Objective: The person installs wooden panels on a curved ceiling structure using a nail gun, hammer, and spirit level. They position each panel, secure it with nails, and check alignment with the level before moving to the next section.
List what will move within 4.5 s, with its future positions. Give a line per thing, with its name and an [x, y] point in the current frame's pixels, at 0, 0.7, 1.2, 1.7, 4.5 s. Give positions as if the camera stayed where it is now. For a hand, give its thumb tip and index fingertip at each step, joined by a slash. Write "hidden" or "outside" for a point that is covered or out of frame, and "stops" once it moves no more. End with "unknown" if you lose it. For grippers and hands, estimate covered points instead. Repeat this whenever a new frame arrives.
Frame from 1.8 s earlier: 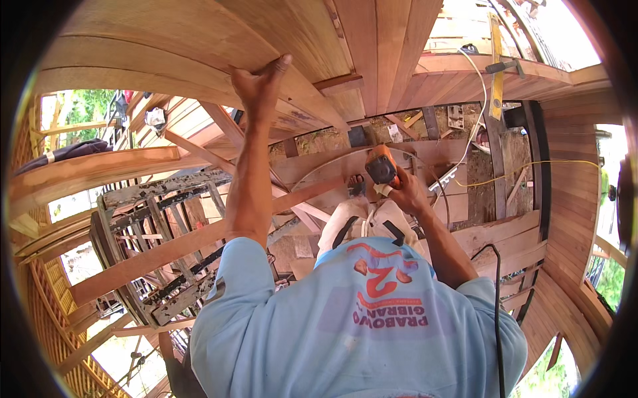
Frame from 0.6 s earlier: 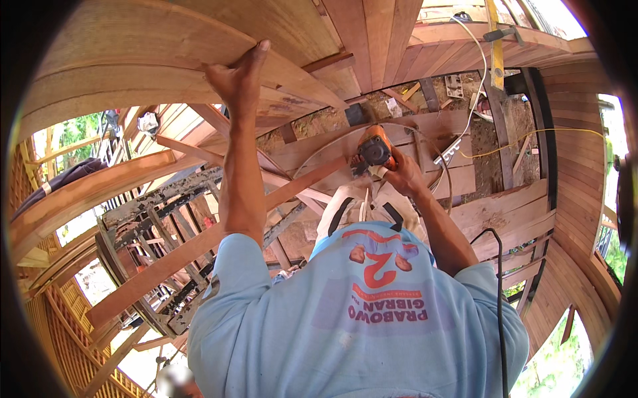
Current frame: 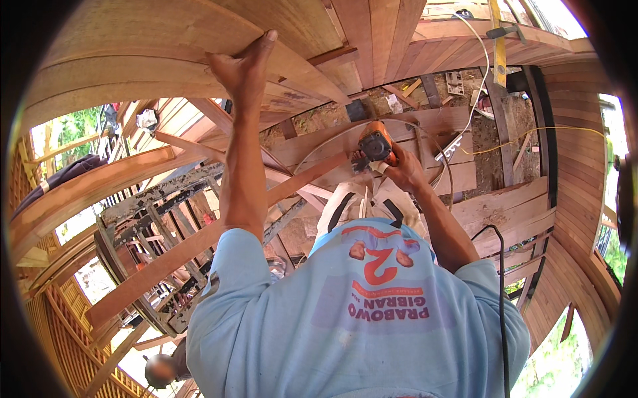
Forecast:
orange pneumatic nail gun: [376, 144] [375, 148] [372, 146] [372, 144] [343, 103]
right hand: [377, 166]/[381, 146] [375, 168]/[380, 151] [372, 167]/[379, 149] [371, 163]/[378, 145] [344, 121]/[344, 104]

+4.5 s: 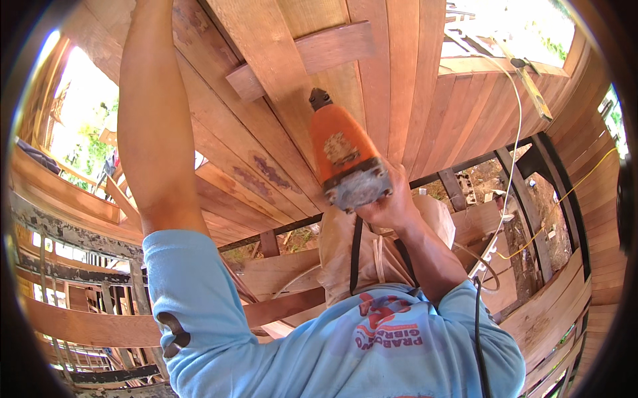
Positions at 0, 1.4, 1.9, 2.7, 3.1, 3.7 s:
orange pneumatic nail gun: [345, 154] [313, 144] [318, 139] [321, 139] [319, 156] [323, 147]
long light wooden plank: hidden [235, 3] outside outside outside outside
right hand: [344, 195]/[346, 157] [316, 187]/[321, 140] [322, 183]/[328, 151] [329, 179]/[331, 134] [329, 192]/[328, 141] [327, 186]/[330, 144]

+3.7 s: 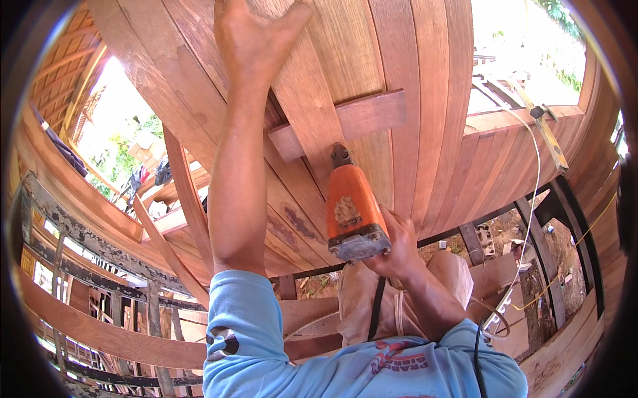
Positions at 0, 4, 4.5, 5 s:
long light wooden plank: [281, 25] [251, 28] [236, 4] [252, 9]
left hand: [300, 2]/outside [283, 11]/[214, 5] [279, 14]/[208, 19] [298, 14]/[232, 8]
right hand: [355, 246]/[361, 207] [555, 142]/[563, 136] [523, 109]/[530, 102] [536, 114]/[537, 109]

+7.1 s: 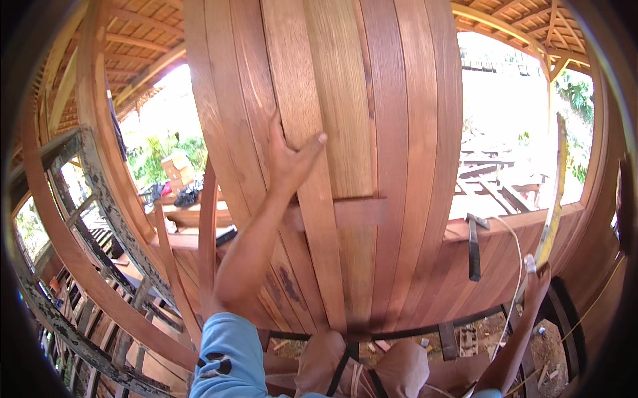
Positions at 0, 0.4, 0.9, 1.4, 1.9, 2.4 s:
yellow spirit level: [554, 204] [493, 155] [342, 124] [332, 119] [338, 116] [334, 107]
long light wooden plank: [301, 117] [293, 115] [293, 115] [303, 132] [309, 131] [303, 119]
left hand: [318, 136]/[277, 108] [416, 181]/[386, 113] [359, 120]/[333, 90] [309, 69]/[270, 50] [323, 59]/[278, 38] [314, 22]/[298, 16]
right hand: [531, 260]/[540, 259] [420, 272]/[447, 253] [347, 197]/[354, 185] [335, 162]/[347, 159] [340, 163]/[359, 140] [338, 167]/[358, 145]

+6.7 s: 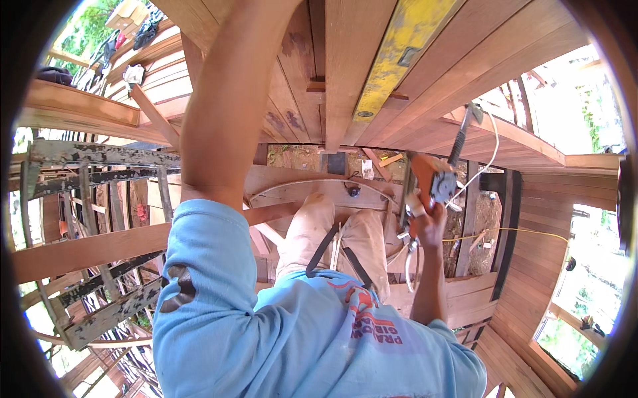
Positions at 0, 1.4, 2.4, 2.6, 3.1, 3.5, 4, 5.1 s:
orange pneumatic nail gun: [432, 179] [396, 122] [392, 120] [396, 119] [393, 115] [392, 116] [392, 117] [394, 135]
yellow spirit level: hidden [424, 9] [418, 38] [424, 42] [418, 44] [419, 44] [416, 42] [422, 27]
long light wooden plank: hidden outside [367, 16] [374, 16] [372, 19] [369, 21] [369, 19] [374, 10]
right hand: [412, 201]/[413, 198] [379, 150]/[382, 149] [377, 154]/[381, 149] [380, 153]/[383, 142] [381, 155]/[385, 148] [379, 154]/[384, 145] [378, 152]/[384, 147] [376, 160]/[384, 162]

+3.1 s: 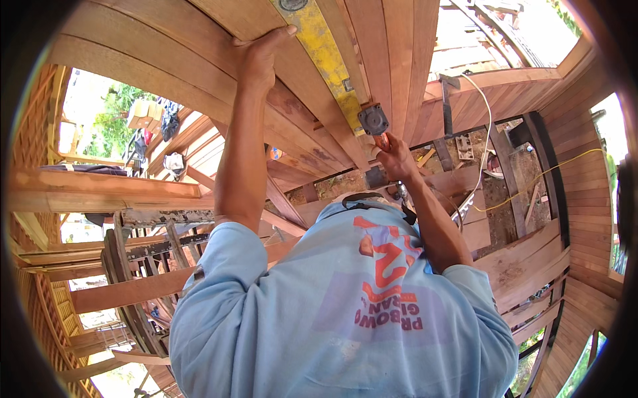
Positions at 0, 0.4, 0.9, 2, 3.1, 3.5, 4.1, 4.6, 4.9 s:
orange pneumatic nail gun: [374, 120] [374, 122] [373, 122] [381, 134] stops
yellow spirit level: [338, 82] [337, 82] [336, 81] [330, 75] [329, 70] [326, 65] [327, 68] [323, 67] [323, 64]
long light wooden plank: [309, 85] [308, 87] [308, 85] [305, 82] [303, 76] [300, 71] stops
left hand: [292, 30]/[281, 16] [292, 30]/[281, 16] [292, 30]/[281, 15] [282, 32]/[273, 16] [293, 36]/[285, 24] [292, 31]/[279, 13] [269, 21]/[263, 10] [274, 13]/[270, 1] [285, 14]/outside
right hand: [378, 152]/[381, 146] [376, 152]/[379, 144] [374, 151]/[379, 146] [375, 156]/[383, 156] [375, 160]/[379, 156] [378, 163]/[378, 154] [379, 162]/[378, 152] [376, 159]/[377, 154] [380, 163]/[381, 159]

